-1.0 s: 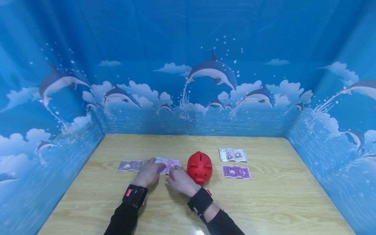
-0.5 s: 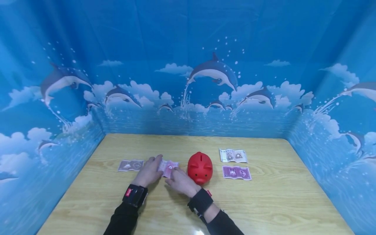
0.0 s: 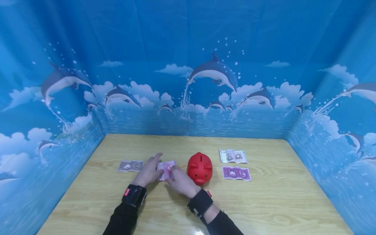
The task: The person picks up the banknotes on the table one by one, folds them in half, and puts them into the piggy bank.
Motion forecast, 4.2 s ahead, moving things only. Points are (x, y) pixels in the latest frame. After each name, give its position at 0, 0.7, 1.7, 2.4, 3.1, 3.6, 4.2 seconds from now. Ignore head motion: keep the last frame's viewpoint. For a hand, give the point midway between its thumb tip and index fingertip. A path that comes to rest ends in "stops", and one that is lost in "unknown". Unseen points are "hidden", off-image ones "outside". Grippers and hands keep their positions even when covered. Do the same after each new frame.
pink banknote: (165, 170) (165, 164) (169, 158) (170, 157) (171, 156) (171, 158) (168, 157)
left hand: (161, 162) (162, 155) (160, 154) (168, 156) (171, 159) (165, 150) (164, 153)
right hand: (166, 177) (168, 164) (175, 151) stops

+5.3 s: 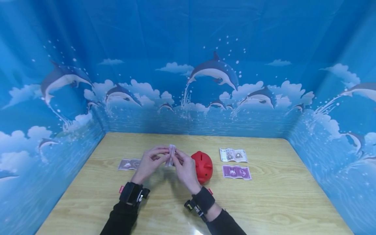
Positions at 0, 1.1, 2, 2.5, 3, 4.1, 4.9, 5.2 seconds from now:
left hand: (169, 154) (170, 154) (169, 154) (167, 149) (166, 151) (168, 155) (172, 162) (173, 163)

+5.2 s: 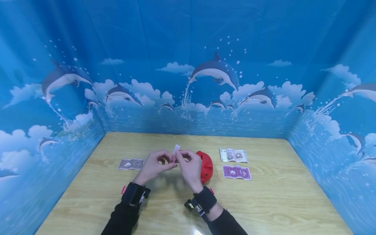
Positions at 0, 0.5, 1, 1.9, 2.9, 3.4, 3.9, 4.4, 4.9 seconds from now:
pink banknote: (176, 152) (178, 151) (179, 151) (186, 148) (194, 144) (197, 143) (197, 143) (201, 142) (206, 144)
left hand: (174, 163) (174, 162) (175, 162) (182, 158) (191, 155) (194, 154) (195, 154) (198, 153) (200, 155)
right hand: (175, 152) (177, 152) (177, 152) (184, 149) (191, 146) (194, 147) (195, 148) (199, 146) (203, 144)

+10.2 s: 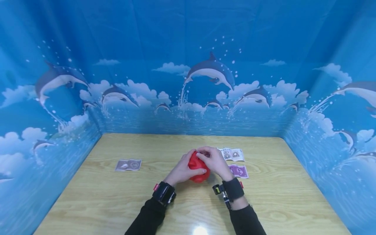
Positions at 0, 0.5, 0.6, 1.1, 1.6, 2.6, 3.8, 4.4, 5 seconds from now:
left hand: (200, 159) (200, 160) (200, 160) (200, 160) (200, 160) (193, 161) (162, 158) (145, 158) (128, 165)
right hand: (196, 153) (196, 153) (196, 154) (197, 155) (197, 155) (198, 152) (171, 164) (160, 170) (160, 173)

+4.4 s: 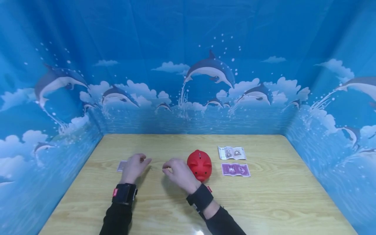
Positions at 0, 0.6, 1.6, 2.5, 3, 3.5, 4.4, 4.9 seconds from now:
gray-purple banknote: (122, 166) (136, 165) (138, 165) (160, 155) (168, 152) (169, 153) (173, 153) (174, 152)
left hand: (146, 158) (129, 166) (134, 165) (156, 155) (165, 155) (168, 156) (171, 155) (173, 158)
right hand: (161, 171) (161, 173) (162, 172) (168, 157) (170, 154) stops

